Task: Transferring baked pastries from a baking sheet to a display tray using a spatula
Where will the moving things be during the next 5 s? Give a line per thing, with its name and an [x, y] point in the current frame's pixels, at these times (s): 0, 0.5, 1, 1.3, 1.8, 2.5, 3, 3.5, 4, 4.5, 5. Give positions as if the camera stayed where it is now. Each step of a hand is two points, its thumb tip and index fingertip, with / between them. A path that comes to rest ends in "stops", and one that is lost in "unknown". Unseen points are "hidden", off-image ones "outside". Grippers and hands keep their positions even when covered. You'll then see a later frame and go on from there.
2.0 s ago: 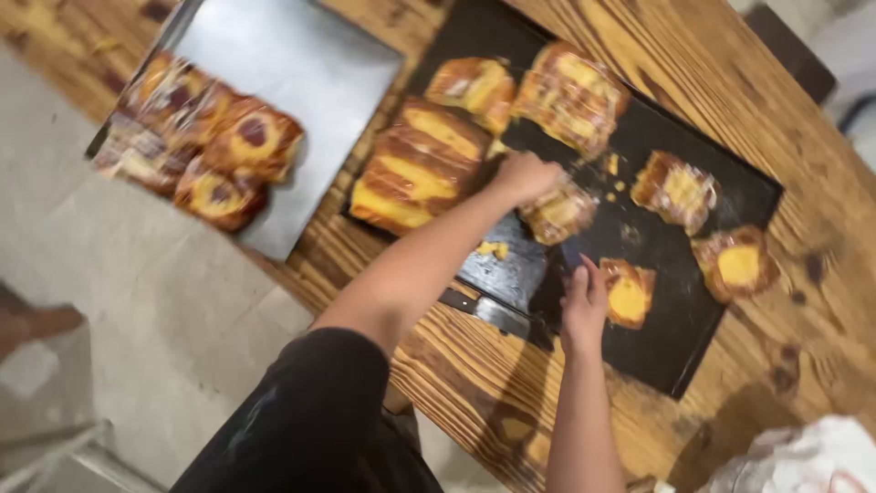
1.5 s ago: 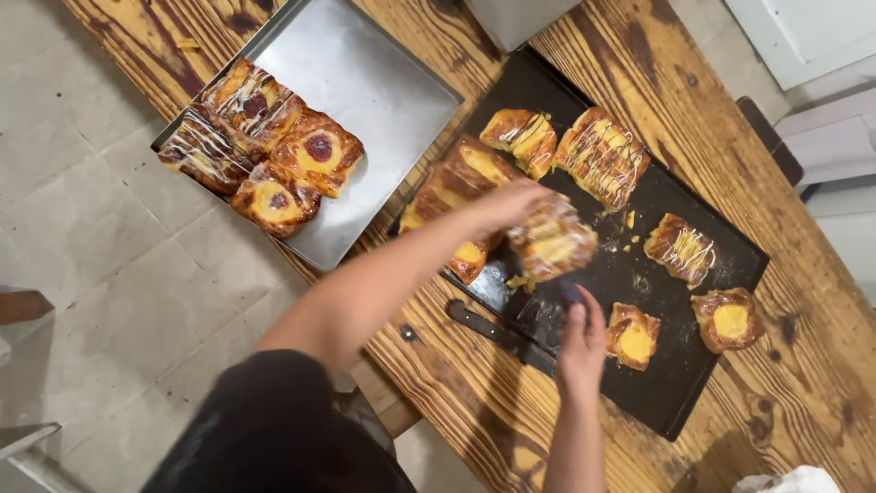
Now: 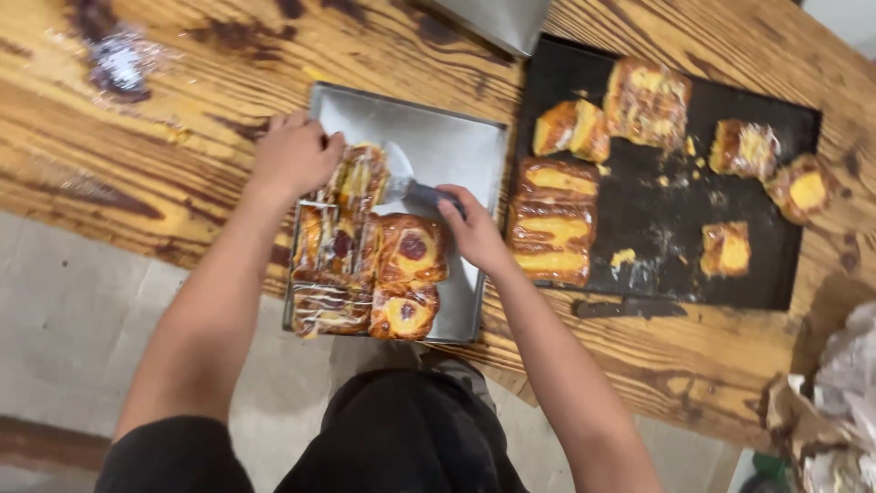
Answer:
metal spatula with dark blue handle: [411, 189] [542, 217] [753, 254] [730, 203] [726, 234] [393, 171] [432, 185] [424, 87] [425, 98] [445, 143] [546, 222]
square pastry with icing drizzle: [745, 148] [745, 148] [745, 148] [737, 163] [711, 180] [378, 116] [369, 123] [373, 130] [372, 134] [363, 129] [363, 129]
left hand: [345, 138]/[323, 138] [367, 146]/[351, 137] [715, 181]/[701, 180] [779, 144]/[750, 122] [734, 139]/[717, 153] [400, 56]/[387, 73] [364, 65]/[370, 73] [363, 89]/[367, 93] [354, 97]/[344, 94] [322, 139]/[317, 126] [330, 190]/[327, 164]
right hand: [442, 202]/[437, 185] [572, 249]/[566, 233] [772, 279]/[760, 273] [744, 218]/[730, 215] [736, 250]/[725, 240] [408, 195]/[403, 183] [458, 218]/[457, 203] [450, 119]/[456, 103] [443, 134]/[453, 117] [467, 178]/[470, 165] [574, 266]/[570, 247]

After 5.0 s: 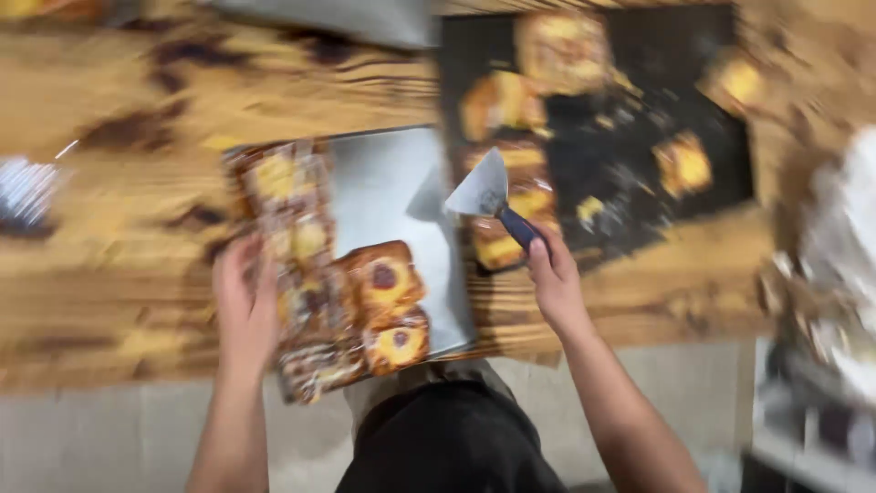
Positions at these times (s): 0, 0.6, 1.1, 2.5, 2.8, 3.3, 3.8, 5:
metal spatula with dark blue handle: [498, 210] [713, 254] [711, 198] [740, 124] [739, 100] [712, 111] [635, 204] [480, 189]
square pastry with round custard centre: [683, 164] [683, 164] [705, 164] [625, 167] [673, 58] [668, 65] [586, 211] [379, 219]
square pastry with round custard centre: [735, 82] [735, 82] [735, 82] [735, 82] [735, 82] [695, 73] [599, 178] [438, 148]
left hand: [270, 266]/[256, 241] [614, 225]/[615, 216] [730, 136]/[687, 149] [635, 173]/[608, 157] [682, 29]/[674, 38] [680, 30]/[660, 36] [566, 195]/[573, 185] [379, 196]/[373, 192]
right hand: [539, 243]/[530, 225] [742, 282]/[730, 279] [732, 210]/[720, 200] [772, 140]/[757, 145] [773, 110]/[758, 112] [735, 114]/[722, 105] [654, 197]/[635, 189] [503, 191]/[487, 180]

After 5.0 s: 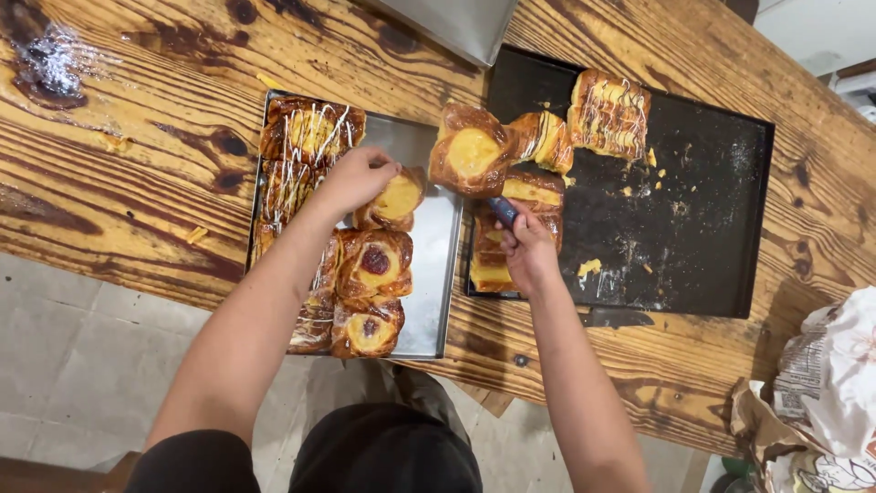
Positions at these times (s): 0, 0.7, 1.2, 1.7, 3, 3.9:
metal spatula with dark blue handle: [498, 205] [430, 201] [425, 202] [455, 229] [462, 258] [505, 351]
square pastry with round custard centre: [393, 197] [302, 198] [319, 227] [356, 207] [382, 221] [379, 223]
square pastry with round custard centre: [472, 151] [401, 157] [400, 156] [389, 155] stops
left hand: [401, 173]/[397, 169] [263, 183]/[274, 167] [278, 219]/[286, 207] [319, 209]/[319, 199] [370, 239]/[352, 211] [332, 351]/[323, 324]
right hand: [520, 215]/[508, 199] [465, 209]/[453, 202] [467, 226]/[457, 220] [488, 258]/[481, 249] [489, 285]/[483, 273] [519, 379]/[538, 354]

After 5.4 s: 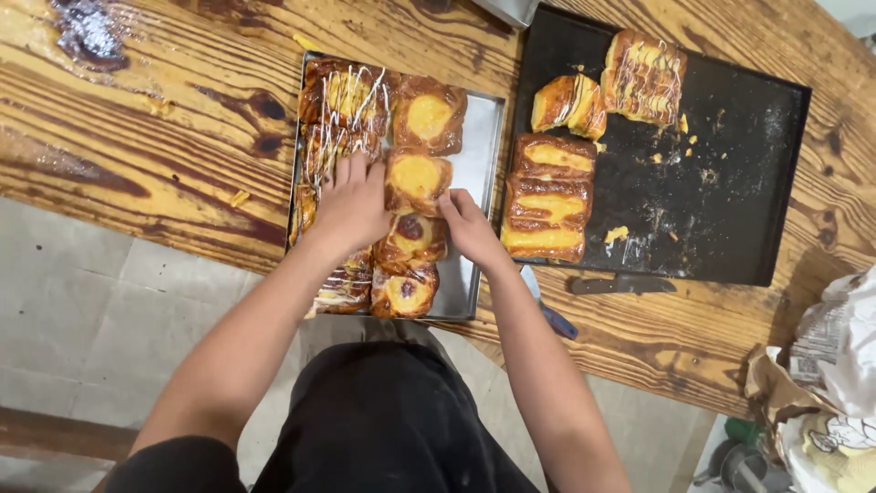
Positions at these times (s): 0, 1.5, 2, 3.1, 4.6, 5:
square pastry with round custard centre: [418, 182] [412, 172] stops
left hand: [375, 212]/[380, 174] [385, 198]/[380, 171] [421, 102]/[414, 67] [389, 189]/[382, 169] [427, 64]/[422, 20] [213, 236]/[210, 212]
right hand: [439, 199]/[434, 202] [451, 187]/[447, 192] [456, 114]/[464, 111] [428, 185]/[442, 177] [509, 153]/[510, 134] [569, 336]/[580, 315]

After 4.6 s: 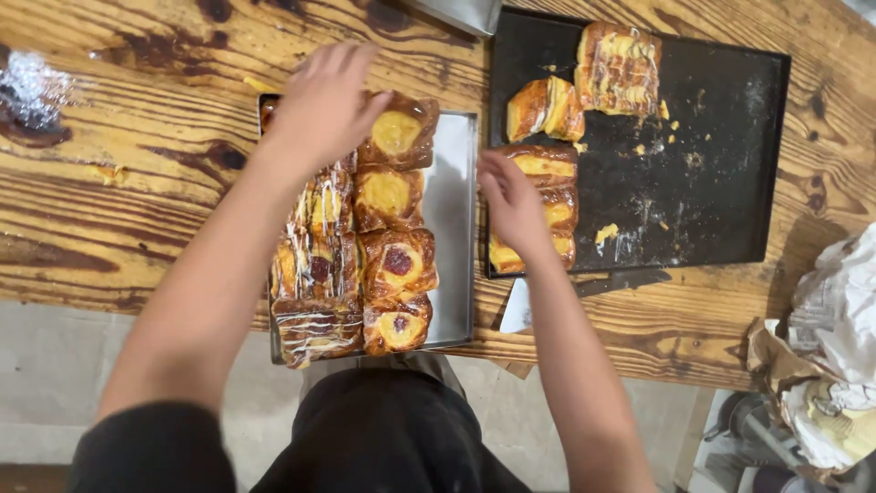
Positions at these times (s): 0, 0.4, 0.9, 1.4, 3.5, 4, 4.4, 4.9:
metal spatula with dark blue handle: [521, 314] [521, 314] [536, 323] [538, 321] outside outside outside outside
left hand: [386, 103]/[374, 55] [187, 315]/[180, 289] [285, 422]/[271, 406] [315, 480]/[315, 484] unknown
right hand: [485, 178]/[483, 155] [567, 344]/[575, 320] [544, 347]/[557, 330] [537, 348]/[556, 322] outside outside outside outside

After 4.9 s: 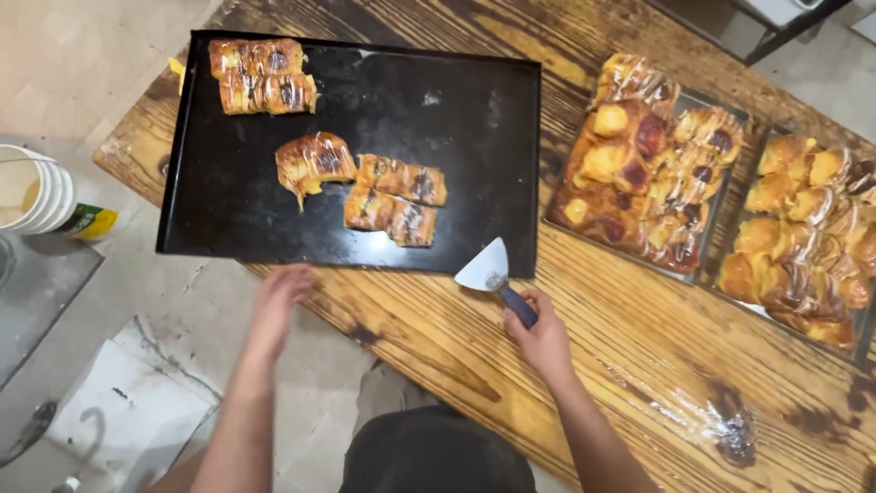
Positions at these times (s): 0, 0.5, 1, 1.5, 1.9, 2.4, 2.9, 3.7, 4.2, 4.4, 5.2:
metal spatula with dark blue handle: [500, 285] [471, 151] [440, 129] [425, 150] [440, 163] [518, 284] outside outside outside outside outside
long chocolate pastry with white drizzle: [402, 179] [402, 179] [402, 179] [402, 177] [405, 173] [485, 264] outside outside outside outside outside
long chocolate pastry with white drizzle: [390, 218] [390, 218] [393, 215] [397, 219] [381, 212] [434, 268] [628, 486] outside outside outside outside
left hand: [299, 276]/[307, 269] [357, 209]/[358, 217] [376, 213]/[356, 217] [396, 219]/[374, 211] [371, 206]/[357, 188] [397, 254]/[410, 246] [609, 467]/[617, 483] outside outside outside outside
right hand: [506, 310]/[521, 294] [476, 176]/[492, 158] [463, 133]/[459, 116] [439, 147]/[431, 136] [447, 173]/[439, 159] [522, 299]/[519, 280] outside outside outside outside outside

